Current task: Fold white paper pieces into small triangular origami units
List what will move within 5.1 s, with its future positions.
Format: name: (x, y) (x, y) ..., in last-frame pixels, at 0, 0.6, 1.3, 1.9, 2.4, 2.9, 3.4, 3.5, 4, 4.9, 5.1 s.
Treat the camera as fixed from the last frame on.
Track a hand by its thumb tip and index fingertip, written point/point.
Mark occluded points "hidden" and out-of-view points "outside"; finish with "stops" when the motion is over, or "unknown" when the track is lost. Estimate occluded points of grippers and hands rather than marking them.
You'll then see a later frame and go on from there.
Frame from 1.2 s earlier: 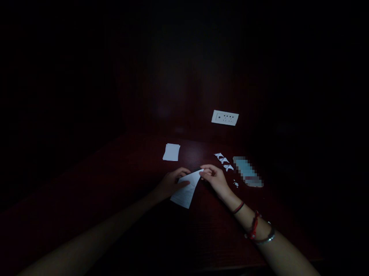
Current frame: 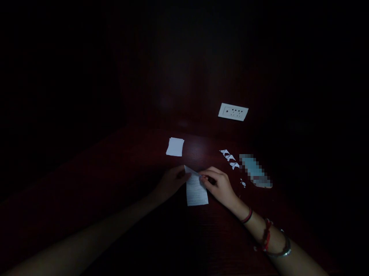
white lined sheet of paper: (196, 189) (197, 196) (196, 199) (189, 197) (188, 183) (193, 190) (202, 187) (203, 190) (203, 197) (206, 194) (211, 194)
left hand: (190, 174)/(190, 177) (193, 182)/(192, 175) (192, 179)/(193, 174) (192, 173)/(192, 172) (194, 170)/(192, 168) (189, 168)/(189, 169) (190, 166)/(195, 170) (192, 171)/(194, 173) (197, 179)/(200, 180) (195, 180)/(199, 181) (184, 172)/(187, 174)
right hand: (203, 178)/(198, 177) (199, 185)/(200, 189) (199, 187)/(199, 190) (202, 179)/(197, 179) (198, 179)/(197, 184) (198, 184)/(199, 167) (210, 182)/(200, 177) (208, 185)/(198, 179) (205, 180)/(201, 183) (204, 181)/(201, 185) (211, 178)/(209, 183)

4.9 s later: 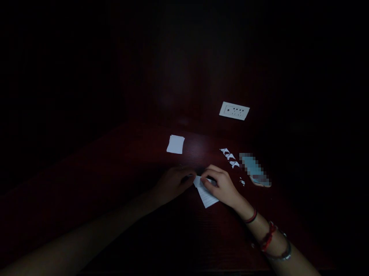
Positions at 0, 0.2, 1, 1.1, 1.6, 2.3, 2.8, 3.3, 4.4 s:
white lined sheet of paper: (206, 192) (210, 192) (198, 186) (198, 186) (198, 188) (198, 193) (195, 197) (198, 194) (197, 188)
left hand: (195, 178)/(199, 180) (184, 170)/(187, 172) (191, 173)/(192, 166) (190, 172)/(192, 166) (190, 174)/(191, 168) (192, 183)/(196, 161) (191, 181)/(194, 177) (189, 176)/(194, 166) (188, 179)/(194, 155)
right hand: (204, 180)/(200, 184) (210, 177)/(209, 181) (201, 183)/(196, 172) (202, 182)/(197, 173) (200, 184)/(199, 177) (205, 176)/(203, 181) (201, 185)/(199, 188) (201, 184)/(200, 186) (198, 181)/(196, 185)

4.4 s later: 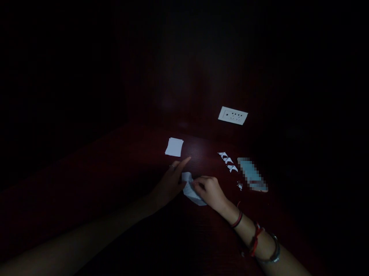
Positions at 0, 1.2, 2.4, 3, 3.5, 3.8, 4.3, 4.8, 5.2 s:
white lined sheet of paper: (192, 191) (197, 190) (198, 192) (198, 195) (197, 196) (196, 192) (195, 180) (196, 179) (194, 175)
left hand: (184, 181)/(190, 158) (188, 189)/(197, 164) (190, 189)/(197, 165) (194, 184)/(194, 172) (190, 192)/(192, 177) (190, 187)/(192, 175) (191, 181)/(193, 180) (190, 179)/(193, 177) (189, 178)/(194, 176)
right hand: (194, 184)/(192, 188) (198, 183)/(200, 190) (201, 182)/(197, 177) (202, 183)/(197, 183) (196, 187)/(195, 188) (199, 184)/(196, 181) (201, 181)/(194, 179) stops

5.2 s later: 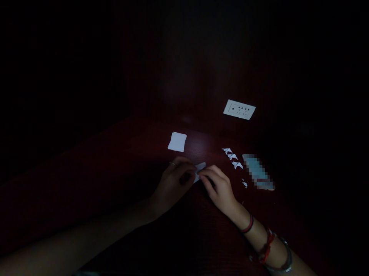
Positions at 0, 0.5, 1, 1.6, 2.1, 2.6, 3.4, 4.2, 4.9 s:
white lined sheet of paper: (198, 172) (199, 172) (196, 178) (201, 179) (198, 177) (199, 176) (197, 178) (199, 181) (195, 181)
left hand: (192, 175)/(197, 173) (190, 173)/(194, 165) (191, 174)/(195, 170) (197, 180)/(199, 175) (194, 178)/(200, 174) (196, 178)/(201, 173) (193, 175)/(198, 171) (196, 176)/(196, 174) (195, 176)/(196, 175)
right hand: (204, 178)/(197, 177) (207, 173)/(204, 173) (204, 175)/(203, 175) (206, 176)/(201, 176) (205, 177)/(200, 176) (206, 177)/(200, 175) (206, 176)/(200, 174) (205, 177)/(201, 177) (204, 176)/(200, 177)

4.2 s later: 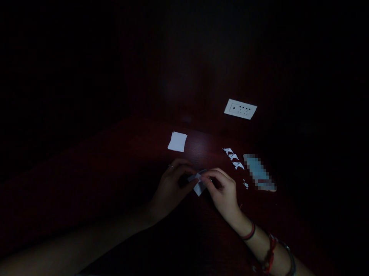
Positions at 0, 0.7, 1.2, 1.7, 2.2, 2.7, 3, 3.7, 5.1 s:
white lined sheet of paper: (199, 183) (195, 183) (196, 185) (197, 183) (197, 187) (196, 188) (195, 192) (196, 192) (196, 197)
right hand: (206, 179)/(202, 179) (204, 178)/(200, 179) (206, 177)/(200, 172) (207, 177)/(201, 178) (205, 178)/(200, 179) (202, 180)/(199, 181) stops

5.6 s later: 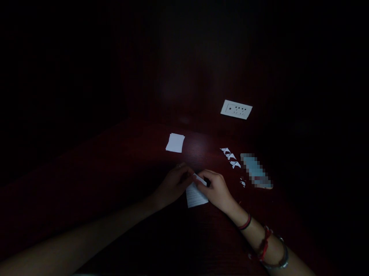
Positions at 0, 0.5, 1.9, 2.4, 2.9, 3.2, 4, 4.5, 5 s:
white lined sheet of paper: (197, 192) (199, 188) (203, 194) (200, 189) (200, 191) (198, 188) (196, 184) (194, 185) (195, 186)
left hand: (194, 176)/(194, 180) (189, 177)/(190, 180) (193, 182)/(193, 185) (189, 180)/(191, 183) (191, 183)/(193, 185) (188, 181)/(191, 184) (192, 178)/(195, 178) stops

